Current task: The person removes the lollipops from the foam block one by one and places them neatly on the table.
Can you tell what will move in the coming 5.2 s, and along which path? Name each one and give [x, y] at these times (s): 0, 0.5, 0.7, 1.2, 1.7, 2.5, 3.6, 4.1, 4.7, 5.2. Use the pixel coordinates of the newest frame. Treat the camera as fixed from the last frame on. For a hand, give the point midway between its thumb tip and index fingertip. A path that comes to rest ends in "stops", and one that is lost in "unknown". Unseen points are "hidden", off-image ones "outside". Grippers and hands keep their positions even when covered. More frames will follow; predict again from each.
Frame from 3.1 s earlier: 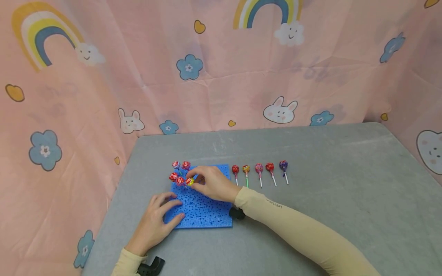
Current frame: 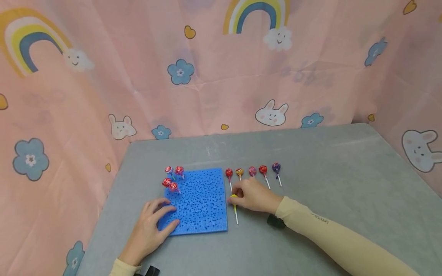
pink lollipop: [180, 171] [180, 171] [180, 171] [180, 171] [180, 171] [179, 170] [177, 168] [180, 165] [221, 166] [238, 169]
right hand: [237, 200] [243, 174] [245, 166] [226, 166] [198, 169] [183, 169] [182, 168] [186, 165] [227, 167] [245, 169]

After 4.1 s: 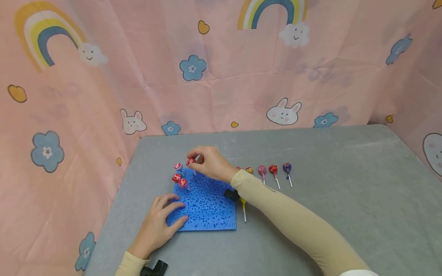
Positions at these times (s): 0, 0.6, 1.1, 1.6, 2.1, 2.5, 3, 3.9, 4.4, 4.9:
pink lollipop: [191, 163] [234, 165] [252, 169] [257, 180] [256, 199] [257, 201] [254, 208] stops
right hand: [196, 162] [237, 165] [255, 168] [258, 178] [257, 195] [257, 195] [262, 171] [213, 178] [193, 181] [186, 185]

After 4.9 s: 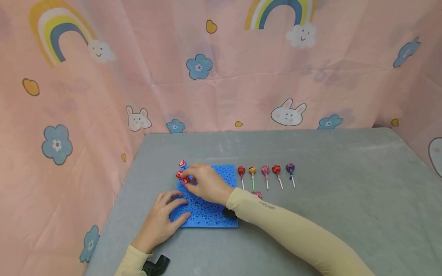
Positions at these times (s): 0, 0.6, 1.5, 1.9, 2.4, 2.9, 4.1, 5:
pink lollipop: [186, 181] [185, 178] [210, 173] [236, 172] [269, 172] [279, 180] [271, 197] [271, 201]
right hand: [190, 182] [187, 180] [214, 174] [239, 172] [272, 174] [281, 178] [274, 194] [268, 167]

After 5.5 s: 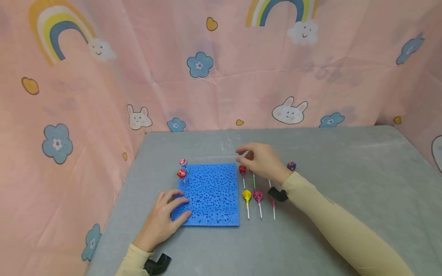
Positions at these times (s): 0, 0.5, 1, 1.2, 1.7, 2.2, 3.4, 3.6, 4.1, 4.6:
blue lollipop with green stick: [183, 163] [183, 163] [183, 163] [183, 162] [183, 160] [185, 157] [239, 159] [246, 160] [267, 163] [289, 172]
right hand: [242, 157] [215, 158] [193, 159] [188, 161] [187, 161] [190, 158] [242, 162] [249, 163] [268, 166] [290, 174]

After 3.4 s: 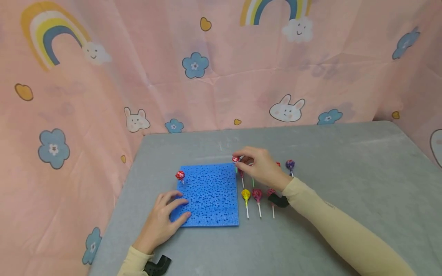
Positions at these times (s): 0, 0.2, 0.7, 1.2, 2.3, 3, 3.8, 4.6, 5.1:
blue lollipop with green stick: [235, 159] [243, 160] [263, 163] [286, 171] [288, 195] [282, 194] stops
right hand: [240, 161] [247, 162] [266, 165] [288, 172] [288, 190] [286, 191] [290, 158] [233, 163] [203, 172]

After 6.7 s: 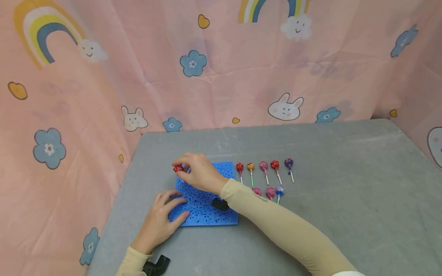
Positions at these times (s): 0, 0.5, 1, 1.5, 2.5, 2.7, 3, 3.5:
red lollipop: [178, 168] [202, 165] [226, 162] [261, 157] [296, 171] [295, 183] [295, 191] [295, 194]
right hand: [181, 169] [205, 167] [229, 164] [264, 158] [299, 171] [297, 180] [295, 187] [295, 188]

